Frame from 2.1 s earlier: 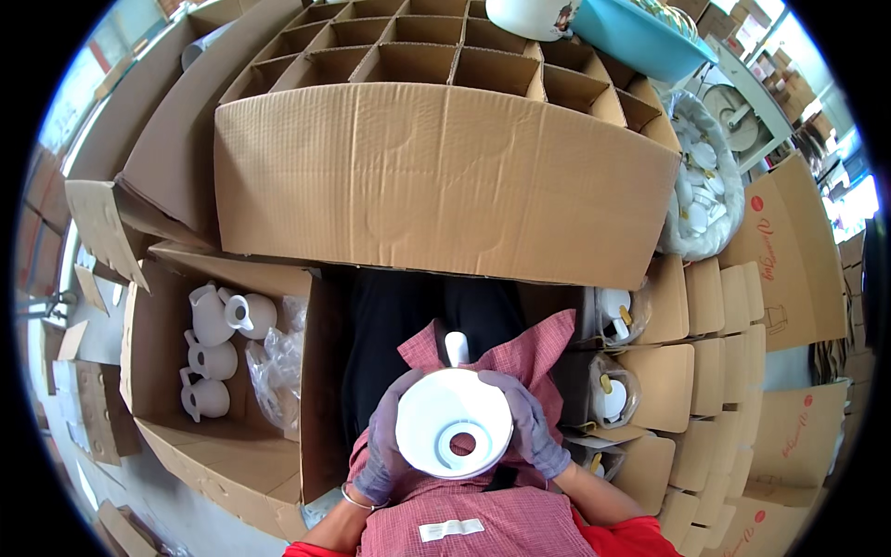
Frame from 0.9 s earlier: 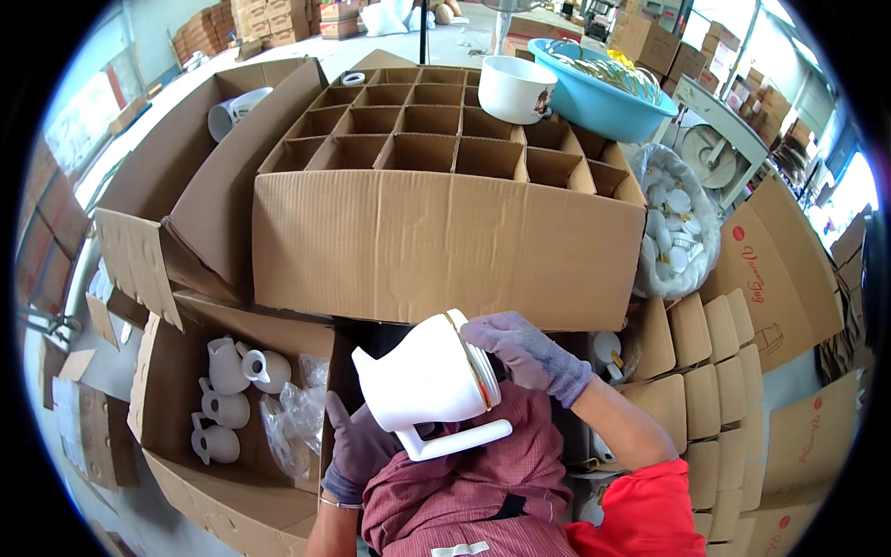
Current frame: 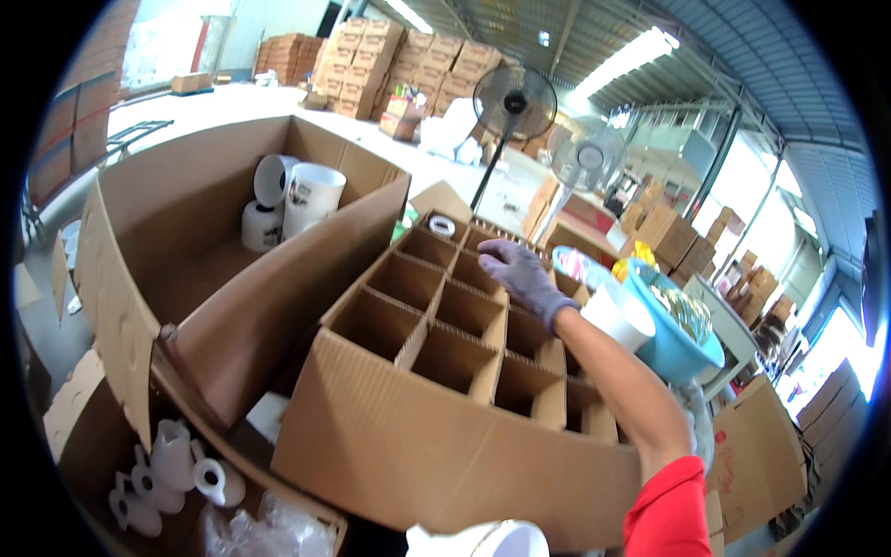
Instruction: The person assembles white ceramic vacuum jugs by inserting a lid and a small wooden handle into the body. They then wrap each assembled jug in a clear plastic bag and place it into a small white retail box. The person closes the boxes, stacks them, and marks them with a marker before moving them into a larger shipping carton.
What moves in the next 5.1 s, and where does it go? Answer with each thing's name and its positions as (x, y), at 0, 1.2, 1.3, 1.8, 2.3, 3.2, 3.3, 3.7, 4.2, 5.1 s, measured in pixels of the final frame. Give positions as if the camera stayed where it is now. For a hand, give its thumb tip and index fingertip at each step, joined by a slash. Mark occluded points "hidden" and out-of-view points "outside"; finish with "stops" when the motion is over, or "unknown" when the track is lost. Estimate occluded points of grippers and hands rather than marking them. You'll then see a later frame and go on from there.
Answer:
white jug body with handle: (480, 543) (458, 510) (428, 537) outside outside outside outside outside outside outside
silver glass vacuum liner: hidden (517, 223) (561, 301) outside outside outside outside outside outside (496, 555)
left hand: (391, 536)/(418, 521) (327, 514)/(348, 500) (328, 533)/(346, 517) outside outside outside outside outside outside outside/(413, 552)
right hand: (483, 258)/(483, 249) (557, 216)/(571, 182) (619, 282)/(622, 225) outside outside outside outside outside outside (597, 419)/(600, 406)

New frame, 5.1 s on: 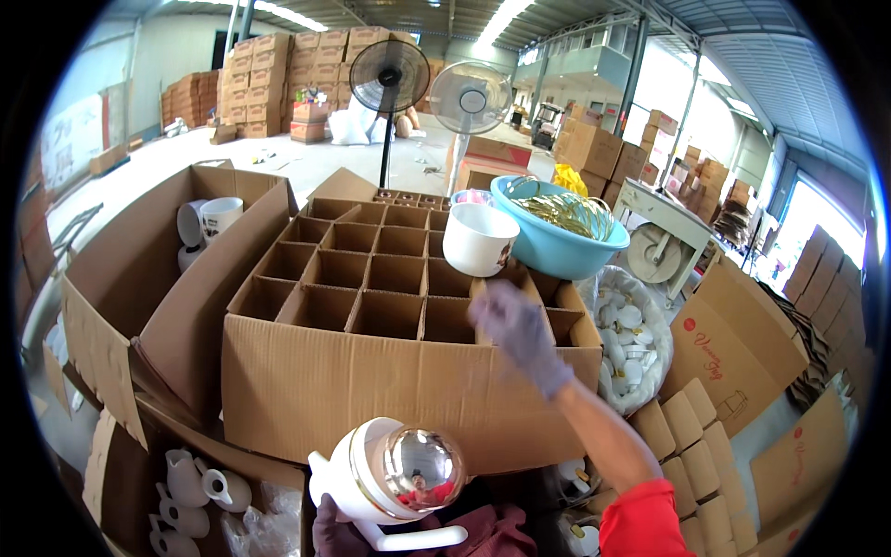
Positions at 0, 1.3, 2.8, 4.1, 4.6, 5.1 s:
white jug body with handle: (359, 476) (439, 532) (463, 522) (404, 499) (395, 503) (387, 508)
white printed jug base shell: (479, 240) (519, 531) (551, 514) (485, 496) (475, 498) (468, 506)
left hand: (330, 497)/(350, 472) (408, 550)/(403, 537) (437, 547)/(423, 517) (381, 519)/(382, 495) (360, 516)/(366, 489) (342, 528)/(354, 497)
right hand: (478, 323)/(483, 311) (536, 528)/(542, 498) (563, 478)/(532, 474) (538, 491)/(529, 481) (532, 501)/(529, 494) (526, 505)/(522, 503)

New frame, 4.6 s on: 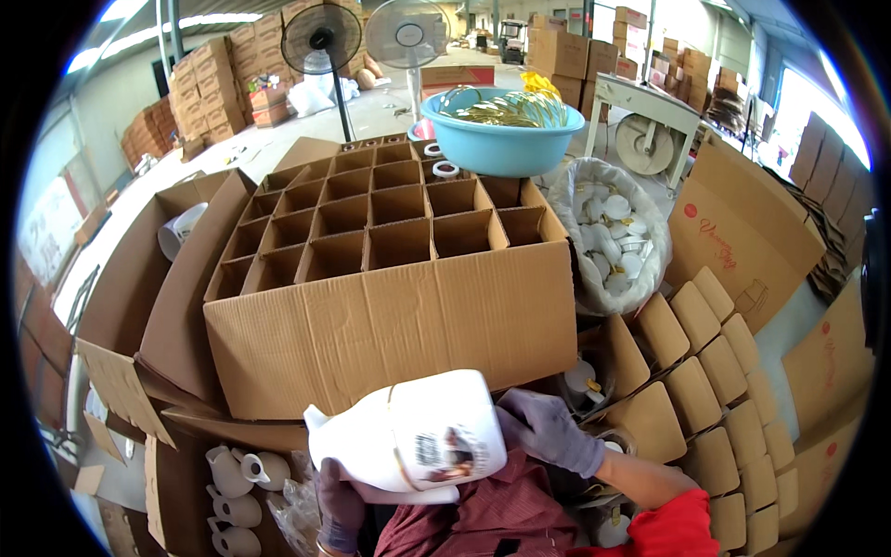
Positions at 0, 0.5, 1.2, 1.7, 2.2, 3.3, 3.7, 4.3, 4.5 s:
white jug body with handle: (362, 443) (349, 450) (442, 472) (449, 478) (456, 485) (474, 509) (461, 491) (511, 498) (459, 514)
white printed jug base shell: (450, 427) (444, 436) hidden hidden hidden (441, 544) (442, 537) (439, 437) (461, 461)
white jug lid with gold lever: hidden hidden hidden hidden (617, 251) (492, 467) (456, 443) hidden hidden
left hand: (335, 461)/(344, 436) (320, 476)/(334, 445) (407, 463)/(401, 447) (402, 476)/(398, 451) (420, 467)/(415, 450) (441, 505)/(442, 479) (417, 492)/(419, 478) (469, 543)/(487, 519) outside/(433, 545)
right hand: (502, 424)/(500, 416) (489, 429)/(494, 427) (629, 265)/(623, 268) (597, 263)/(600, 250) (629, 262)/(631, 246) (515, 493)/(475, 446) (488, 449)/(468, 405) (447, 418)/(426, 383) (430, 425)/(412, 397)

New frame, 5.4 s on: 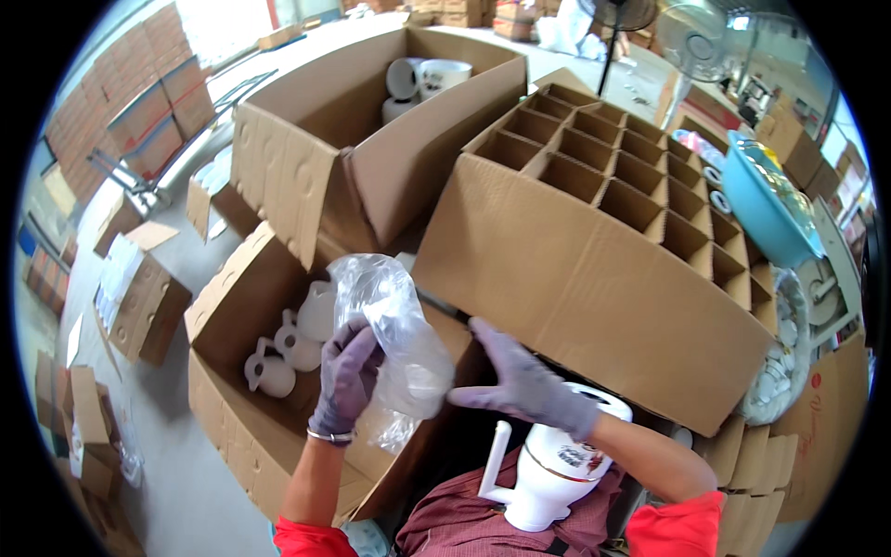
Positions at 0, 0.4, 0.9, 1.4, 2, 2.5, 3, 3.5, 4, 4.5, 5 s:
white jug body with handle: (543, 490) (543, 490) (543, 490) (564, 477) (594, 453) (584, 459) (622, 459) (698, 444) outside hidden hidden
white printed jug base shell: (578, 439) (578, 439) (578, 439) (601, 426) (645, 401) (652, 399) (699, 474) hidden hidden hidden hidden
white jug lid with gold lever: hidden hidden hidden hidden hidden hidden (575, 426) (698, 386) (738, 533) hidden (800, 515)
clear plastic bag: (390, 331) (538, 341) (589, 401) (589, 429) (626, 404) (618, 414) (622, 446) (707, 432) outside hidden hidden
left hand: (367, 331)/(378, 324) (477, 366)/(491, 340) (511, 434)/(525, 416) (535, 533)/(529, 474) (555, 500)/(562, 460) (563, 458)/(545, 403) (585, 402)/(586, 368) (678, 435)/(684, 422) (719, 512)/(729, 508) (739, 480)/(738, 482) (707, 525)/(711, 521)
right hand: (466, 394)/(485, 329) (615, 344)/(620, 325) (601, 484)/(605, 483) (569, 486)/(580, 483) (633, 437)/(641, 437) (534, 541)/(538, 535) (655, 457)/(675, 430) (720, 481)/(763, 457) outside unknown

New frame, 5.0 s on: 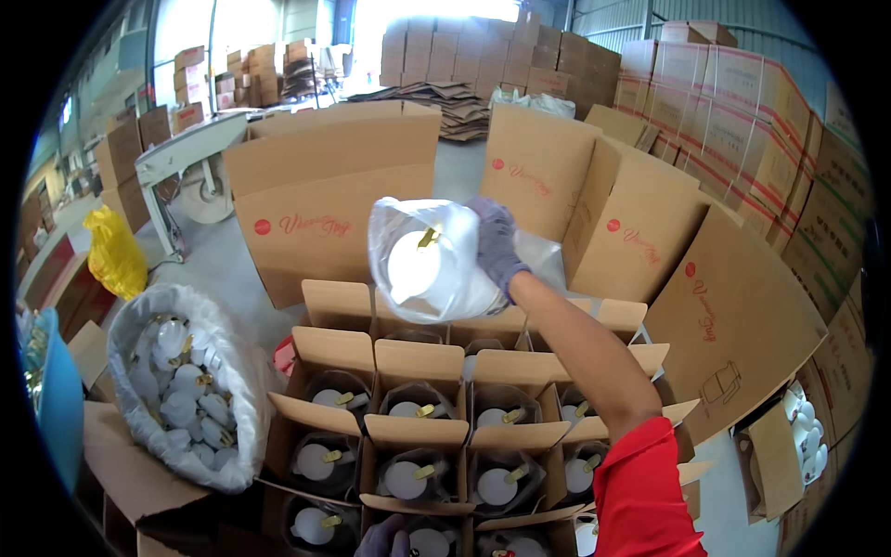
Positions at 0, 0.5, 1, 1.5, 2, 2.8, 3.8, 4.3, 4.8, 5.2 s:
white jug body with handle: (439, 272) (402, 318) (323, 284) (330, 322) hidden hidden hidden hidden hidden hidden
white jug lid with gold lever: (415, 262) (398, 309) (307, 275) (323, 324) hidden hidden hidden hidden hidden hidden
clear plastic bag: (434, 259) (398, 306) (321, 271) (329, 311) hidden hidden hidden hidden hidden hidden
small white retail box: (663, 510) (663, 510) (663, 510) (663, 510) (663, 510) (663, 510) (663, 510) (663, 510) (663, 510) (626, 508)
left hand: (408, 542)/(403, 526) (444, 544)/(438, 526) (456, 548)/(445, 526) (455, 556)/(440, 531) outside outside outside outside outside outside
right hand: (466, 219)/(463, 211) (424, 287)/(416, 286) (353, 246)/(351, 245) (360, 315)/(357, 304) (548, 510)/(537, 496) outside outside outside (658, 556)/(671, 538) (651, 518)/(654, 511)

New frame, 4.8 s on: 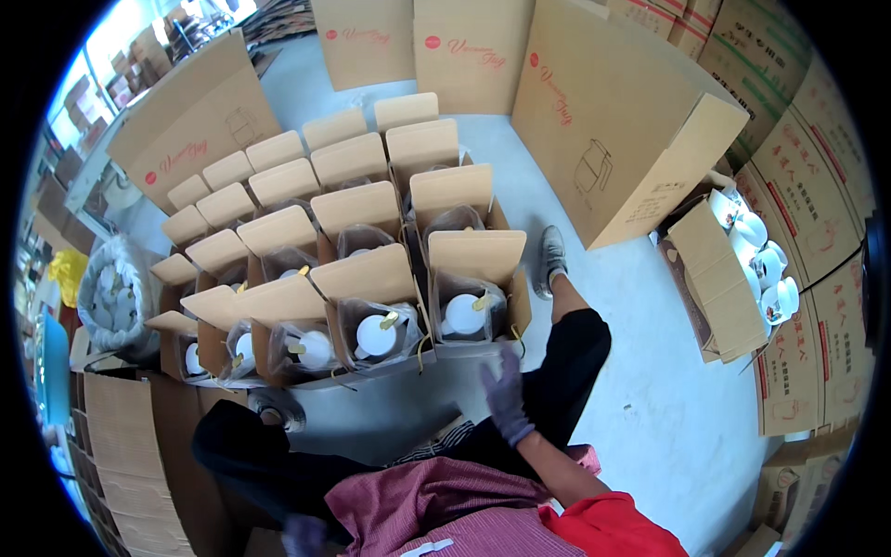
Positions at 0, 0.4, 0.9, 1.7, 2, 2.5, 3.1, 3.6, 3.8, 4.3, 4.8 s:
small white retail box: (473, 309) (472, 311) (474, 313) (503, 333) (510, 341) (501, 344) (500, 343) (468, 372) (482, 381) (485, 383) (497, 376)
small white retail box: (376, 329) (376, 329) (376, 329) (376, 329) (376, 329) (376, 329) (376, 329) (376, 329) (376, 329) (411, 320) (484, 294)
left hand: (336, 537)/(332, 535) (303, 529)/(302, 526) (397, 420)/(403, 400) (478, 313)/(458, 285) (498, 371)/(477, 337) (495, 385)/(486, 353) (475, 361)/(471, 362) (454, 393)/(454, 403) (468, 396)/(463, 406) (478, 406)/(468, 412) (456, 311)/(452, 313)
right hand: (483, 368)/(501, 345) (504, 324)/(521, 319) (521, 335)/(521, 329) (514, 362)/(502, 341) (545, 358)/(547, 334) (537, 378)/(538, 350) (520, 332)/(538, 326) (431, 352)/(456, 325) (455, 354)/(477, 330) (460, 315)/(464, 301) (523, 303)/(538, 269)

